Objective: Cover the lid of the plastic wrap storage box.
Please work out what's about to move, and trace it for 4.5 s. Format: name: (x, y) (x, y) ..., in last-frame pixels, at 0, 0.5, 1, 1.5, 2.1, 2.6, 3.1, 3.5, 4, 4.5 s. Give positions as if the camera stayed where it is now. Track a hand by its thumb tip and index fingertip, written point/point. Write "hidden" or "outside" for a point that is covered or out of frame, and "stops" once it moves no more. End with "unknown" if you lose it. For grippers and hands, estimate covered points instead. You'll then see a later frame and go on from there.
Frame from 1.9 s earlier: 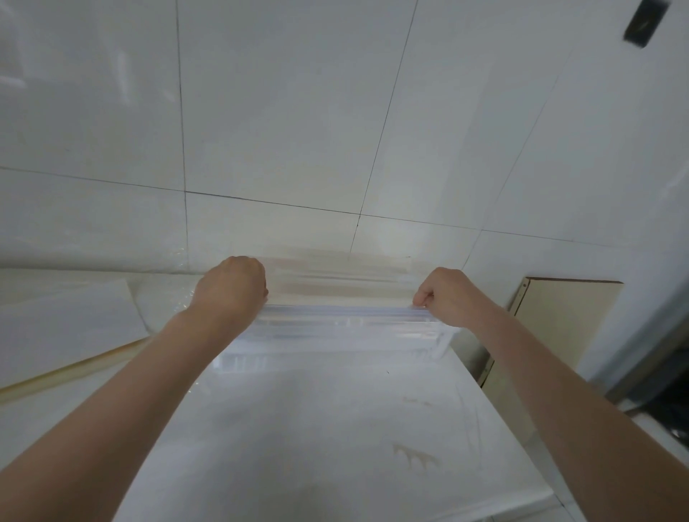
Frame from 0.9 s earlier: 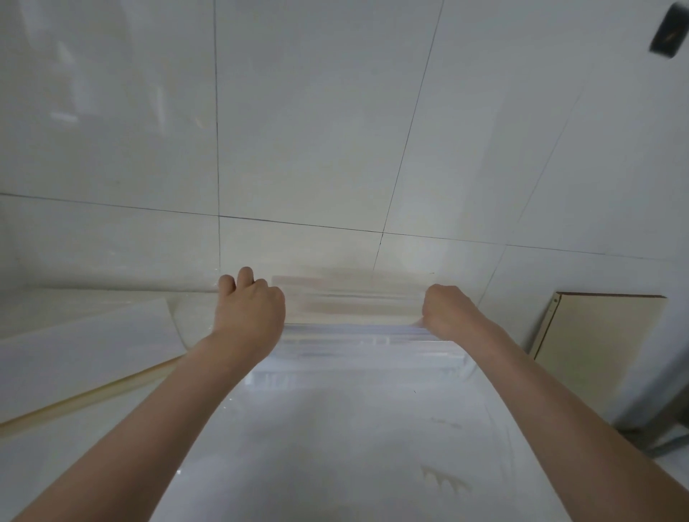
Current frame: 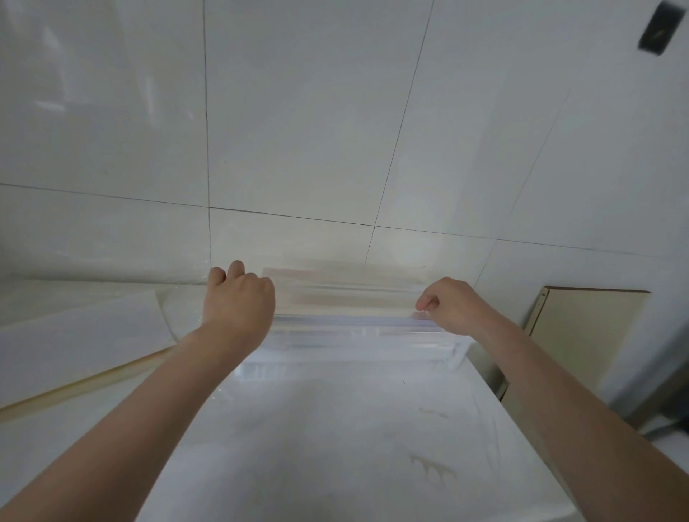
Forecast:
roll of clear plastic wrap: (349, 312) (349, 312) (344, 316) (337, 319) (364, 307) (388, 303) (326, 306) (333, 306) (337, 306) (347, 306)
left hand: (252, 294)/(261, 297) (252, 293)/(258, 299) (243, 292)/(251, 295) (246, 284)/(252, 294) (254, 282)/(253, 303) (268, 298)/(286, 298) (262, 281)/(277, 289) (258, 275)/(279, 282) (307, 294)/(308, 297) (307, 281)/(307, 284)
right hand: (439, 301)/(419, 305) (444, 302)/(425, 306) (326, 299)/(311, 300) (329, 298)/(302, 301) (282, 309)/(275, 308) (283, 307)/(288, 305) (333, 302)/(339, 304) (341, 296)/(367, 303) (342, 300)/(365, 305) (375, 306)/(401, 307)

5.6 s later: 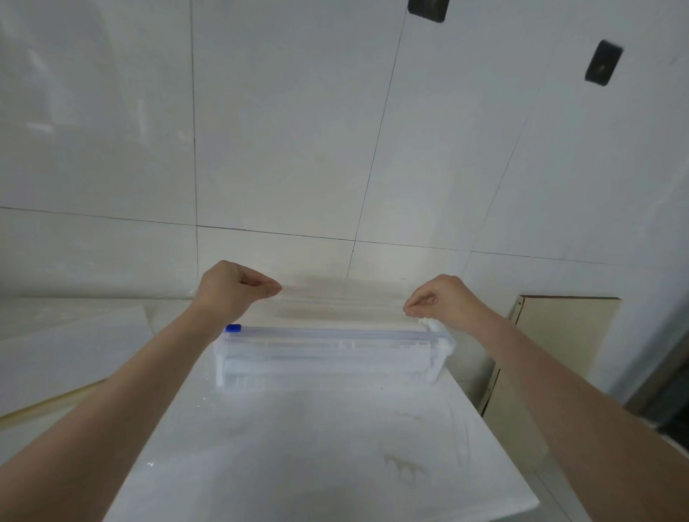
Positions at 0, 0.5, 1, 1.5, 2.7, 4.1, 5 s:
roll of clear plastic wrap: (338, 315) (340, 313) (341, 312) (344, 334) (345, 323) (336, 320) hidden
left hand: (278, 284)/(279, 283) (273, 283)/(276, 282) (268, 283)/(276, 278) (262, 334)/(275, 329) (255, 293)/(266, 295) (216, 243)/(230, 278) (230, 327)/(237, 318)
right hand: (408, 315)/(405, 312) (417, 303)/(417, 299) (431, 301)/(430, 298) (437, 346)/(434, 345) (459, 312)/(440, 309) (461, 251)/(437, 278) (436, 328)/(437, 320)

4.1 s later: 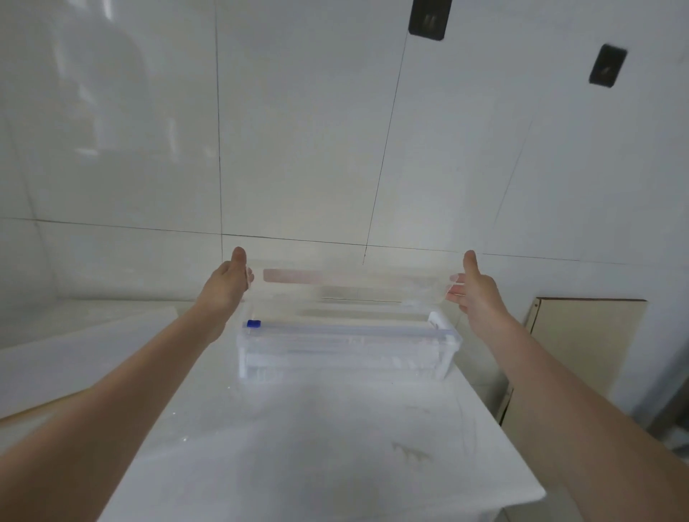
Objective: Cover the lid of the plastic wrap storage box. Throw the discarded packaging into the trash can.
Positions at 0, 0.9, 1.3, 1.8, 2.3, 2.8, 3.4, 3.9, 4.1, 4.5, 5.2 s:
clear plastic wrap storage box with hinged lid: (348, 338) (348, 342) (342, 316) (335, 299) stops
orange paper and clear film packaging: (84, 358) (84, 358) (84, 358) (84, 358) (84, 358) (84, 358) (100, 360) (132, 374) (137, 369) (132, 354) (143, 369)
left hand: (239, 248)/(251, 279) (251, 324)/(257, 316) (258, 301)/(251, 296) (258, 283)/(260, 281) (253, 267)/(243, 258) (201, 280)/(204, 272) (75, 415)/(76, 376) (56, 433)/(64, 407) (63, 440)/(68, 412) (90, 413)/(119, 405) outside
right hand: (465, 251)/(444, 278) (444, 326)/(444, 317) (423, 300)/(427, 295) (409, 289)/(409, 277) (408, 276)/(400, 268) (298, 272)/(288, 269) (189, 357)/(234, 341) (224, 378)/(244, 339) (227, 360)/(224, 344) (154, 262)/(110, 301) (70, 398)/(64, 394)

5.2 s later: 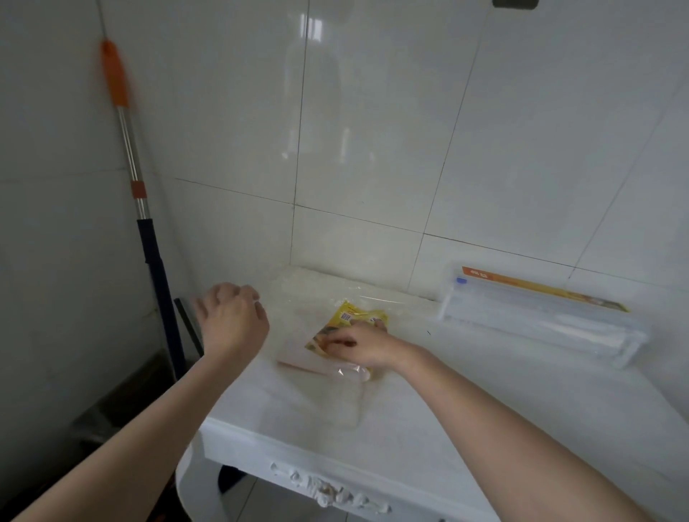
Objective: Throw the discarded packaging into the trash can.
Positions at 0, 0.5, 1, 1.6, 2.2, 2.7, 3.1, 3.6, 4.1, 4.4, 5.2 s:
orange paper and clear film packaging: (344, 336) (352, 338) (365, 342) (379, 338) (385, 341) (385, 333) (376, 336) (386, 337) (392, 346) (399, 354) (632, 515)
left hand: (253, 302)/(253, 293) (266, 323)/(263, 322) (373, 339)/(370, 354) (418, 380)/(422, 378) (371, 396)/(394, 373) (375, 322)/(369, 340) (365, 310)/(362, 324) (382, 315)/(359, 323) (395, 324)/(357, 317) (414, 339)/(388, 326) outside
right hand: (325, 344)/(316, 339) (353, 368)/(329, 354) (361, 377)/(352, 367) (462, 371)/(407, 354) (432, 388)/(426, 370) (437, 353)/(431, 312) (421, 314)/(438, 340) (426, 280)/(428, 318) (435, 343)/(443, 343) (451, 338)/(461, 346) outside

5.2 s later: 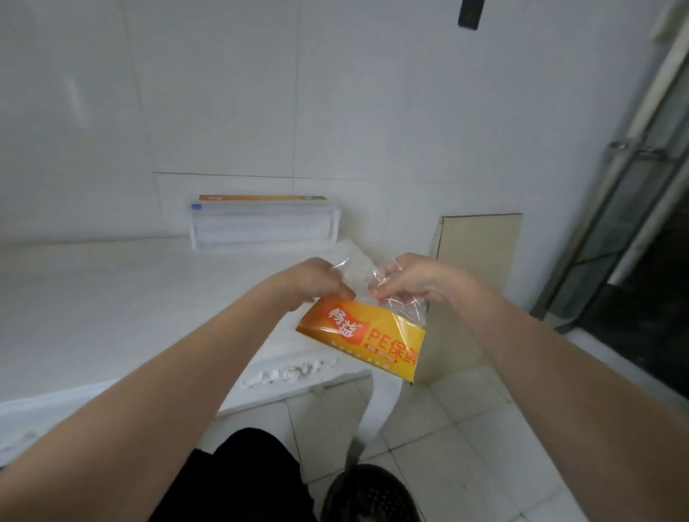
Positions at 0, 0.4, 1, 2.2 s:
orange paper and clear film packaging: (364, 328) (424, 418) (397, 482) (370, 510)
left hand: (356, 297)/(349, 285) (421, 383)/(402, 344) (389, 458)/(392, 419) (357, 514)/(360, 507)
right hand: (373, 299)/(374, 294) (440, 388)/(439, 383) (413, 453)/(416, 459) (406, 459)/(413, 461)

